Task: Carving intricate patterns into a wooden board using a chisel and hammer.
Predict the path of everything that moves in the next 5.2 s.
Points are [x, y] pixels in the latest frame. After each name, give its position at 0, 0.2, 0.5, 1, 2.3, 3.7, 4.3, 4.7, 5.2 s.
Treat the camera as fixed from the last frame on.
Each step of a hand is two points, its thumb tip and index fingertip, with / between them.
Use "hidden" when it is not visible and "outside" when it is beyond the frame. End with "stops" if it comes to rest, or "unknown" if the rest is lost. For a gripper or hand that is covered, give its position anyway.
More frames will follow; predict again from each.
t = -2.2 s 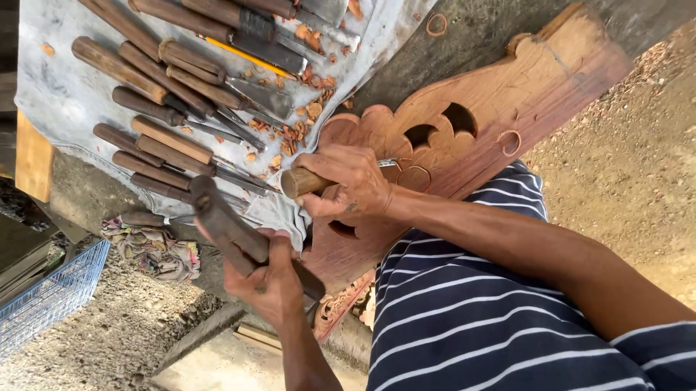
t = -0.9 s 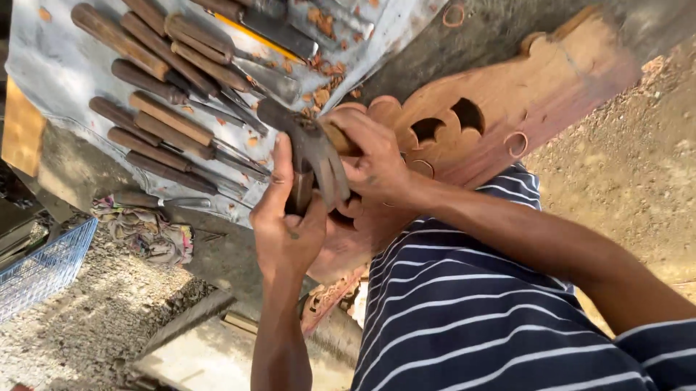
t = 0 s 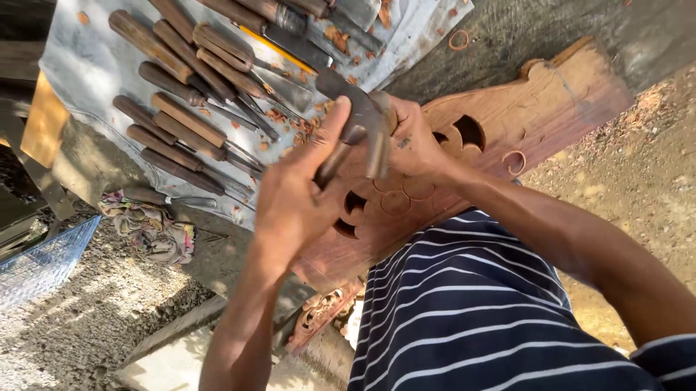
claw hammer with dark handle: [350, 135] [305, 108] [367, 105] [394, 119] [327, 295] [289, 356] [316, 346] [313, 336] [272, 337]
wooden-handled carving chisel: [380, 118] [383, 113] hidden hidden hidden [311, 275] [298, 271] [286, 274] [280, 263]
left hand: [356, 174]/[335, 102] [331, 149]/[280, 68] [353, 157]/[328, 78] [362, 161]/[374, 100] [339, 306]/[309, 288] [298, 335]/[296, 340] [330, 313]/[326, 313] [325, 313]/[321, 318] [295, 314]/[287, 313]
right hand: [361, 145]/[359, 122] [368, 127]/[367, 111] [388, 128]/[394, 111] [384, 119]/[388, 107] unknown

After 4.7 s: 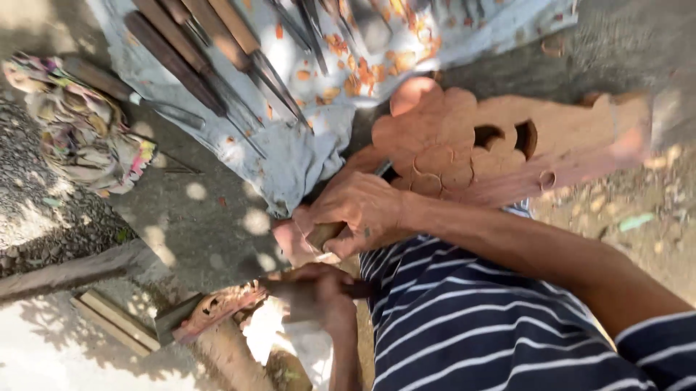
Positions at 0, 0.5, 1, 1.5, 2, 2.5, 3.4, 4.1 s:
claw hammer with dark handle: [310, 293] [274, 280] [303, 231] [222, 249] [290, 205] [283, 218] [287, 178] [295, 221]
wooden-handled carving chisel: [344, 211] [350, 194] [348, 186] [346, 175] [354, 166] [347, 160] [351, 146] [635, 75]
left hand: [331, 272]/[326, 276] [310, 262]/[300, 258] [303, 244]/[290, 251] [288, 233]/[277, 227] [284, 234]/[279, 229] [289, 211]/[280, 194] [293, 198]/[282, 181] [317, 234]/[315, 224]
right hand: [336, 244]/[317, 227] [335, 227]/[319, 199] [331, 213]/[319, 184] [323, 198]/[315, 166] [328, 181]/[326, 149] [326, 174]/[326, 140] [332, 153]/[334, 130] [694, 71]/[636, 47]

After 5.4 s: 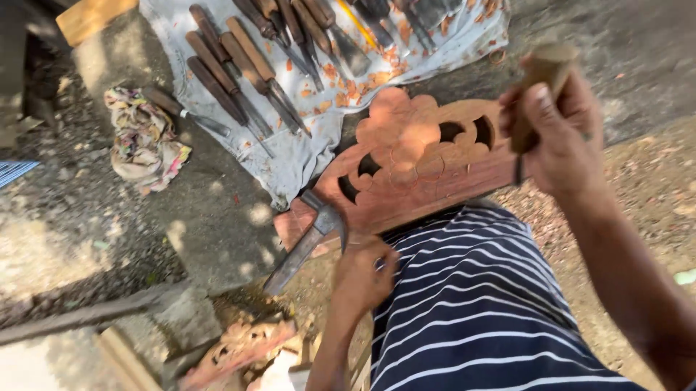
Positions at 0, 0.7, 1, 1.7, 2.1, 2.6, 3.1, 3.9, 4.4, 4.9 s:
claw hammer with dark handle: [311, 237] [367, 209] [342, 223] [396, 172] [410, 83] [451, 133] [381, 105] [386, 168] [380, 202] [374, 192]
wooden-handled carving chisel: [535, 109] [394, 251] [447, 168] [485, 147] [490, 146] [482, 157] [463, 152] [454, 166] [442, 172] [439, 174]
left hand: [392, 256]/[387, 256] [348, 260]/[349, 241] [342, 233]/[338, 222] [392, 200]/[377, 189] [409, 138]/[398, 116] [418, 144]/[425, 124] [389, 139]/[385, 124] [379, 181]/[373, 168] [372, 201]/[366, 192] [385, 205]/[379, 200]
right hand: [537, 92]/[527, 77] [391, 262]/[382, 229] [421, 176]/[430, 149] [467, 136]/[488, 115] [476, 134]/[491, 117] [469, 138]/[486, 119] [451, 144]/[460, 127] [441, 159]/[436, 148] [429, 168]/[424, 169] [422, 171]/[418, 175]

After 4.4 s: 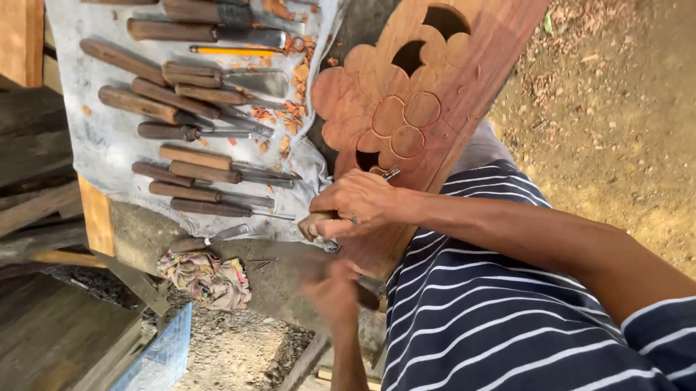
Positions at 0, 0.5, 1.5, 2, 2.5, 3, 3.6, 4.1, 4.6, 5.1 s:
claw hammer with dark handle: [326, 277] [307, 285] [352, 282] [419, 342] [494, 345] [502, 362] [475, 310] outside [478, 340] [434, 321]
wooden-handled carving chisel: [344, 206] [345, 208] [389, 303] [421, 322] [411, 306] [407, 304] [404, 304] [407, 314] [401, 310] [386, 305]
left hand: [332, 265]/[321, 264] [340, 264]/[333, 265] [367, 270]/[363, 272] [428, 327]/[423, 329] [497, 326]/[498, 333] [495, 336]/[499, 344] [474, 306]/[484, 310] [475, 322]/[491, 329] [472, 316]/[479, 319] [447, 316]/[444, 320]
right hand: [323, 229]/[332, 216] [322, 234]/[335, 221] [389, 344]/[374, 317] [429, 366]/[446, 329] [435, 336]/[433, 306] [427, 328]/[424, 303] [425, 328]/[424, 307] [412, 334]/[418, 315] [399, 325]/[407, 310] [385, 319]/[392, 309]

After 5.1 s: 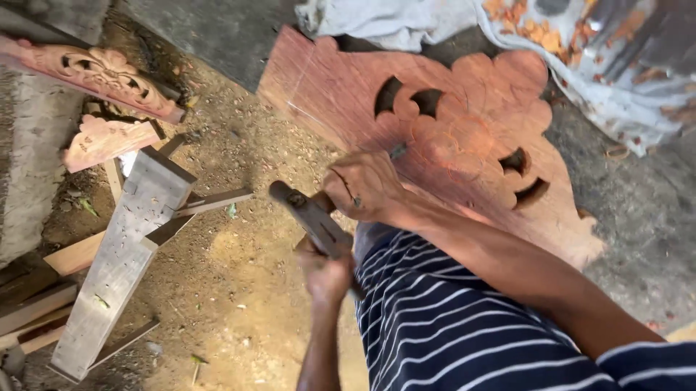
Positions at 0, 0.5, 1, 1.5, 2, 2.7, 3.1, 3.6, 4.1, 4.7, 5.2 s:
claw hammer with dark handle: [319, 230] [294, 232] [287, 201] [293, 217] [293, 231] [335, 239] [379, 161] [285, 185] [343, 219] [369, 236] [309, 276]
wooden-handled carving chisel: [351, 182] [346, 164] [349, 139] [394, 215] [418, 183] [466, 154] [471, 162] [447, 170] [438, 187] [431, 194] [424, 199]
left hand: [334, 247]/[329, 244] [328, 223]/[325, 229] [326, 203]/[324, 205] [321, 225]/[317, 226] [321, 239]/[311, 227] [368, 248]/[357, 239] [385, 194]/[380, 198] [347, 206]/[341, 192] [367, 226]/[364, 231] [356, 258]/[370, 262] [360, 263]/[357, 256]
right hand: [330, 181]/[342, 189] [326, 164]/[337, 170] [328, 132]/[335, 145] [363, 192]/[372, 194] [385, 197]/[380, 165] [447, 153]/[454, 121] [454, 159]/[451, 133] [437, 149]/[419, 150] [424, 158]/[416, 178] [408, 184]/[414, 201] [401, 189]/[409, 208]

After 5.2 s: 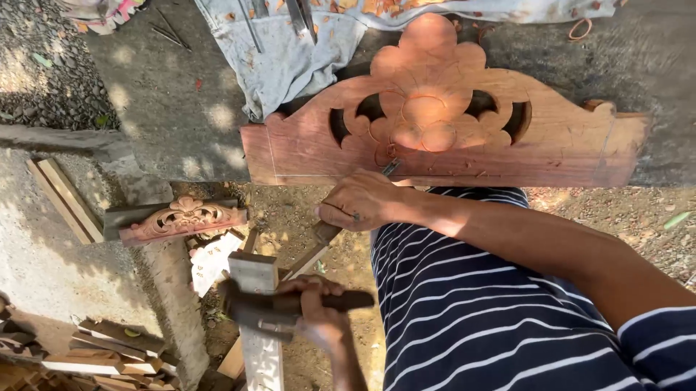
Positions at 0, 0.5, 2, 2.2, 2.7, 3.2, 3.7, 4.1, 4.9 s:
claw hammer with dark handle: [285, 305] [330, 276] [342, 304] [341, 308] [346, 308] [341, 306] [347, 340] [364, 361] [381, 304]
wooden-handled carving chisel: [350, 206] [361, 212] [353, 257] [349, 252] [344, 245] [345, 244] [340, 239] [347, 239] [358, 235]
left hand: [329, 279]/[324, 274] [356, 266]/[355, 277] [356, 298]/[354, 303] [355, 299]/[355, 304] [364, 301]/[359, 303] [360, 297]/[356, 303] [372, 315]/[369, 318] [371, 300]/[368, 310] [384, 290]/[386, 298]
right hand: [318, 210]/[347, 218] [326, 220]/[354, 223] [333, 286]/[349, 279] [333, 281]/[351, 274] [328, 272]/[352, 261] [329, 271]/[353, 260] [319, 255]/[354, 246] [327, 259]/[354, 246] [338, 252]/[360, 241]

